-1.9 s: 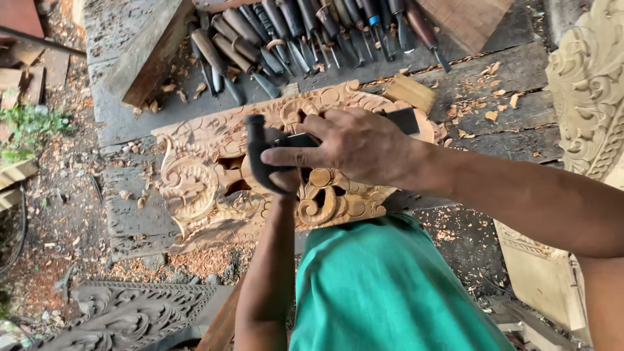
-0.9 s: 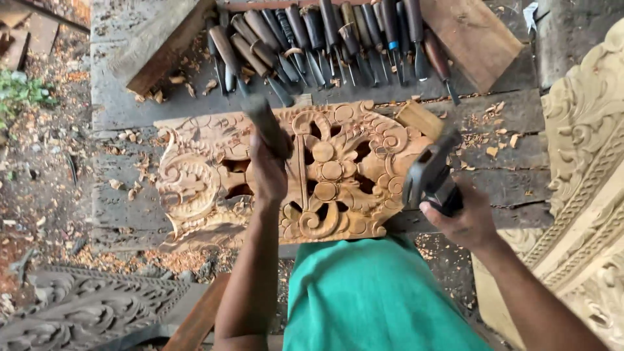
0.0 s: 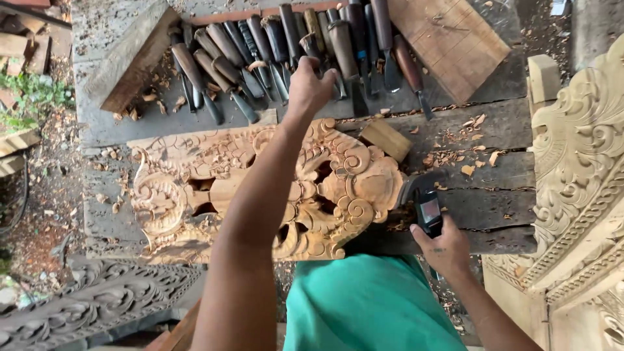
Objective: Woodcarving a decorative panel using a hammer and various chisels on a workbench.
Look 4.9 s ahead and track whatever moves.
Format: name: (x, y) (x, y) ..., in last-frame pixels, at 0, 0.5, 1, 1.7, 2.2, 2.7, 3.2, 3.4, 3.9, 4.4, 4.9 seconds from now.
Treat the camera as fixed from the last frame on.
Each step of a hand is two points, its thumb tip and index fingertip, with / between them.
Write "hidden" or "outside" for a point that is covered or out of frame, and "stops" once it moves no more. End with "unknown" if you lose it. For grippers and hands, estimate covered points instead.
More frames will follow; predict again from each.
claw hammer: (425, 203) (420, 206) (433, 187) (432, 182) (438, 175) (436, 175) (447, 184) (454, 193) (297, 158) (184, 113) (225, 80)
narrow chisel with long dark handle: (292, 37) (292, 37) (292, 37) (292, 37) (292, 37) (292, 37) (290, 52) (267, 72) (209, 103) (232, 133) (234, 133)
left hand: (334, 72)/(315, 64) (364, 239)/(364, 205) (339, 267)/(337, 230) (241, 247)/(223, 199) (232, 255)/(215, 197) (241, 154)/(238, 137) (297, 82)/(297, 85) (270, 112)/(270, 95) (196, 126)/(209, 120) (212, 137)/(234, 137) (217, 138)/(240, 142)
right hand: (413, 228)/(433, 227) (408, 230)/(424, 222) (420, 220)/(439, 207) (421, 205)/(441, 202) (429, 202)/(447, 202) (425, 198)/(446, 197) (433, 209)/(458, 204) (439, 204)/(454, 196) (292, 189)/(288, 158) (216, 121)/(160, 101) (240, 95)/(227, 91)

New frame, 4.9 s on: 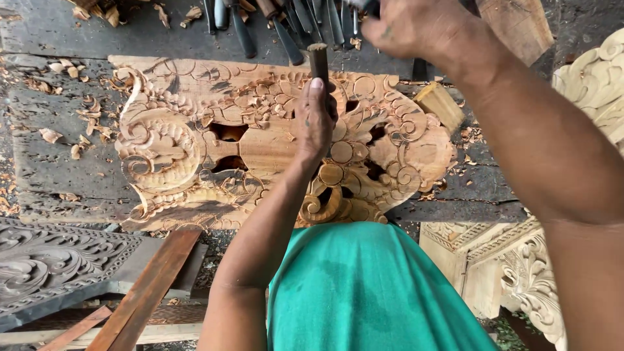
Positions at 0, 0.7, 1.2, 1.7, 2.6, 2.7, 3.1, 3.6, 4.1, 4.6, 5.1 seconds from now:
claw hammer: (367, 6) (362, 4) (337, 55) (406, 45) (378, 294) (359, 274) (354, 303) (339, 268) (337, 256) (374, 317) (356, 306)
narrow chisel with long dark handle: (320, 76) (311, 83) (319, 101) (299, 79) (356, 229) (351, 230) (347, 223) (338, 216) (356, 165) (347, 222) (346, 221)
left hand: (317, 82)/(333, 92) (303, 78)/(324, 96) (306, 80)/(328, 105) (320, 85)/(311, 85) (371, 233)/(354, 223) (368, 231)/(352, 222) (362, 223)/(346, 213) (351, 215)/(339, 205) (351, 164)/(351, 165) (356, 221)/(347, 213) (357, 216)/(350, 211)
right hand: (381, 36)/(361, 23) (382, 41)/outside (378, 77)/(327, 30) (421, 79)/(444, 16) (366, 278)/(372, 273) (343, 274)/(359, 268) (333, 280)/(354, 274) (324, 273)/(346, 264) (331, 259)/(341, 254) (349, 293)/(366, 287) (328, 271)/(342, 271)

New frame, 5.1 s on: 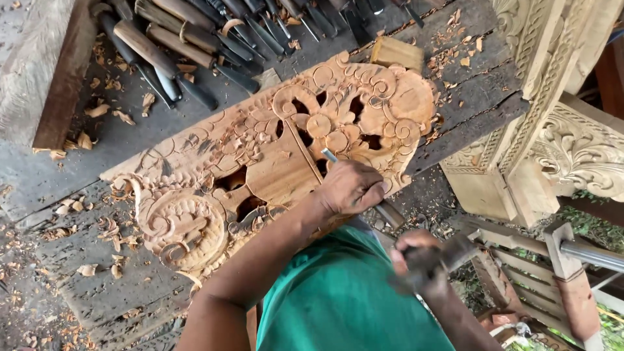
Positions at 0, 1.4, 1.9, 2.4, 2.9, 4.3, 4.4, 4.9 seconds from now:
claw hammer: (429, 265) (400, 260) (402, 245) (369, 236) (386, 201) (344, 105) (352, 111) (361, 81)
narrow chisel with long dark handle: (375, 201) (361, 200) (355, 213) (353, 192) outside (300, 106) (266, 96) (277, 94)
left hand: (381, 191)/(372, 190) (373, 188)/(360, 188) (364, 201)/(358, 197) (363, 186)/(355, 186) outside/(323, 23) (292, 116)/(313, 111) (261, 96)/(282, 97) (272, 81)/(286, 88)
right hand: (386, 251)/(398, 244) (378, 253)/(395, 236) (390, 256)/(406, 234) (380, 247)/(394, 239) (381, 224)/(395, 208) (369, 146)/(354, 97) (371, 144)/(361, 97) (368, 122)/(373, 64)

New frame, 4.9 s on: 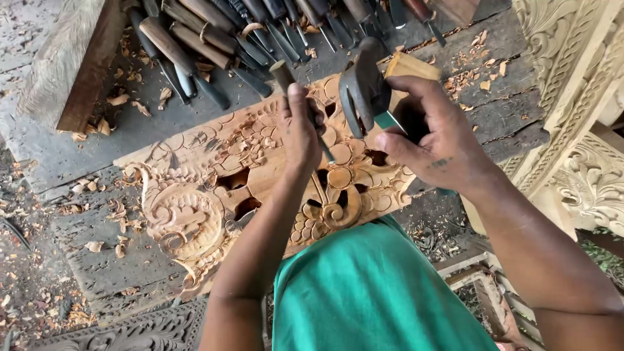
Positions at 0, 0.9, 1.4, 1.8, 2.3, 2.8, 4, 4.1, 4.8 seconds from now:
claw hammer: (375, 99) (347, 73) (273, 68) (285, 71) (285, 79) (447, 136) (538, 142) (519, 136) (512, 131)
narrow chisel with long dark handle: (297, 102) (294, 106) (301, 115) (297, 115) (299, 129) (348, 119) (417, 204) (420, 202) (269, 9)
left hand: (293, 90)/(307, 97) (311, 128)/(303, 123) (317, 147)/(307, 126) (319, 148)/(308, 134) (319, 142)/(314, 132) (348, 142)/(345, 126) (418, 218)/(417, 193) (420, 215)/(419, 190) (293, 19)/(276, 24)
right hand: (378, 140)/(389, 84) (356, 118)/(359, 55) (304, 84)/(278, 53) (318, 74)/(279, 49) (329, 95)/(284, 62) (438, 170)/(465, 116) (501, 132)/(518, 128) (488, 130)/(512, 117) (481, 125)/(496, 102)

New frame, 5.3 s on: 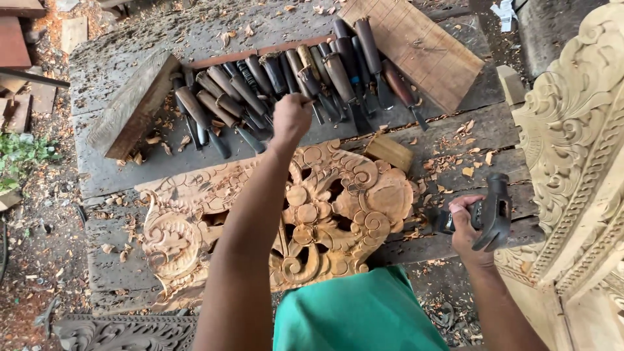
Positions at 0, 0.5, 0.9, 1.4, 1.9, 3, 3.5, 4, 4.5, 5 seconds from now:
claw hammer: (487, 214) (493, 211) (484, 211) (492, 225) (508, 223) (334, 216) (310, 198) (258, 216) (257, 220) (179, 232)
chisel with pale wooden handle: (307, 60) (307, 60) (307, 60) (307, 60) (307, 60) (283, 215) (285, 212) (286, 230) (256, 226) (259, 229)
left hand: (308, 101)/(307, 103) (324, 101)/(323, 106) (322, 98)/(319, 105) (196, 126)/(196, 127) (231, 128)/(228, 128) (287, 241)/(284, 231) (285, 242)/(283, 226) (284, 247)/(281, 233) (274, 257)/(277, 250) (280, 243)/(283, 239)
right hand: (456, 207)/(466, 198) (461, 203)/(474, 193) (457, 201)/(480, 193) (466, 209)/(504, 198) (473, 209)/(489, 207) (326, 237)/(335, 222) (287, 213)/(279, 188) (295, 226)/(268, 214) (288, 243)/(234, 226) (240, 218)/(158, 240)

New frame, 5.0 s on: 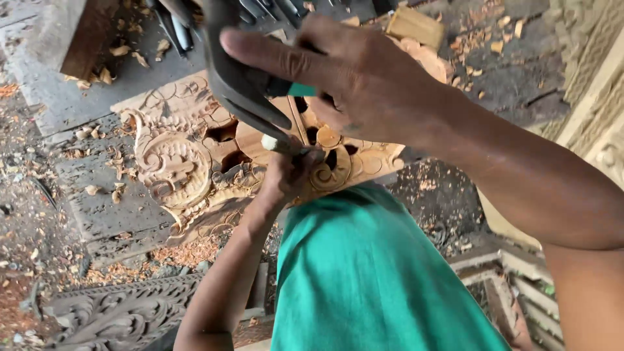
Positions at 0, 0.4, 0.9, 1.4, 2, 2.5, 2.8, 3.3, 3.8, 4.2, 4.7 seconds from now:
claw hammer: (253, 78) (268, 136) (263, 120) (265, 131) (323, 159) (344, 145) (346, 146) (377, 131) (402, 81) (377, 100) (390, 85)
chisel with pale wooden handle: (283, 145) (295, 150) (302, 137) (300, 167) (304, 166) (306, 165) (298, 162) (282, 155) (312, 137) (325, 149) (317, 148)
left hand: (312, 154)/(314, 150) (316, 155)/(318, 150) (321, 147)/(311, 135) (328, 160)/(324, 151) (334, 160)/(328, 154) (323, 165)/(319, 155) (334, 162)/(334, 157) (324, 153)/(324, 144) (335, 142)/(321, 136) (340, 149)/(336, 152) (343, 143)/(333, 135)
right hand: (312, 74)/(255, 53) (296, 117)/(244, 141) (296, 109)/(245, 126) (330, 137)/(309, 138) (341, 155)/(310, 186) (370, 150)/(366, 166) (363, 148)/(352, 160) (393, 117)/(367, 146) (408, 91)/(422, 76) (386, 111)/(394, 103) (384, 92)/(429, 82)

